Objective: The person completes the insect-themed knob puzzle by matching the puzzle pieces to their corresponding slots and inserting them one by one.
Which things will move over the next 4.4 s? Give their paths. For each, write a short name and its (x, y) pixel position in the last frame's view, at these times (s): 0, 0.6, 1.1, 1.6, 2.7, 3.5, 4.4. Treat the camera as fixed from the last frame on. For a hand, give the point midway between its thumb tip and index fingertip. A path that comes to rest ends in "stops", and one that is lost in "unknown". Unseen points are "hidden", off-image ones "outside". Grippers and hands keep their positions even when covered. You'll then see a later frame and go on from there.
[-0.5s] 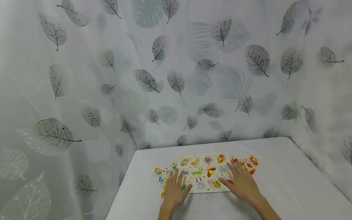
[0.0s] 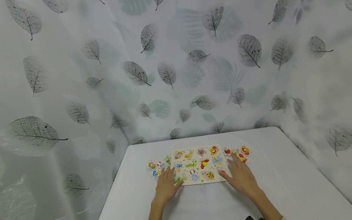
spider puzzle piece: hidden (239, 169) (239, 169) (239, 168) (235, 164) (228, 160) (220, 157)
right hand: (225, 166) (236, 169) (241, 170) (241, 169) (237, 165) (230, 162) (223, 159)

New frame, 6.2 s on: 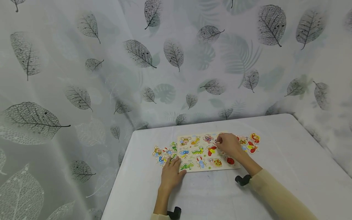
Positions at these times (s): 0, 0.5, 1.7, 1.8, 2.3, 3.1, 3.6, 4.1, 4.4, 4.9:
spider puzzle piece: (217, 142) (214, 141) (208, 138) stops
right hand: (219, 143) (216, 142) (211, 139) (211, 139) (210, 139) (209, 138) (209, 139) (210, 136) (214, 135) (221, 134)

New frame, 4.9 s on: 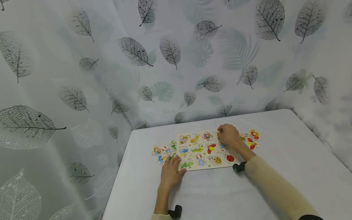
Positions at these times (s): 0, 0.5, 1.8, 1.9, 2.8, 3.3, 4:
right hand: (220, 132) (224, 132) (236, 134) (236, 134) (236, 133) (234, 133) (232, 136)

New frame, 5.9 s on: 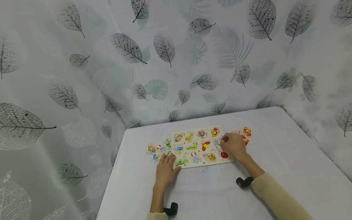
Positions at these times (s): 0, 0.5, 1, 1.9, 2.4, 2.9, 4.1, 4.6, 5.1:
red ladybug puzzle piece: (224, 140) (224, 143) (223, 147) (223, 152) stops
right hand: (224, 141) (223, 143) (223, 147) (224, 153) (224, 153) (223, 153) (233, 139) (238, 134) (237, 134)

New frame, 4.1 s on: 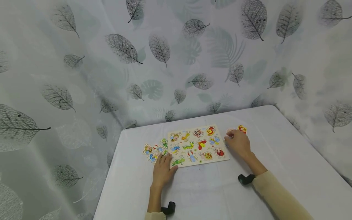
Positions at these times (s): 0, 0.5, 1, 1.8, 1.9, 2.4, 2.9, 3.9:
yellow spotted beetle puzzle piece: (230, 133) (230, 133) (230, 133) (227, 133) (226, 133) (224, 133) (220, 136) (210, 145)
right hand: (228, 137) (234, 132) (233, 132) (230, 133) (230, 133) (227, 134) (223, 136) (213, 146)

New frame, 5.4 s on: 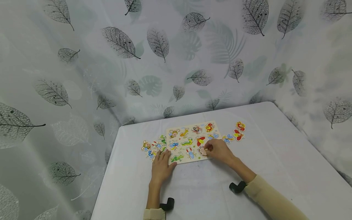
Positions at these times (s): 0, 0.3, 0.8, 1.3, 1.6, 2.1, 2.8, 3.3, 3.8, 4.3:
right hand: (207, 151) (207, 152) (206, 152) (206, 153) (206, 153) (215, 144) (229, 139) stops

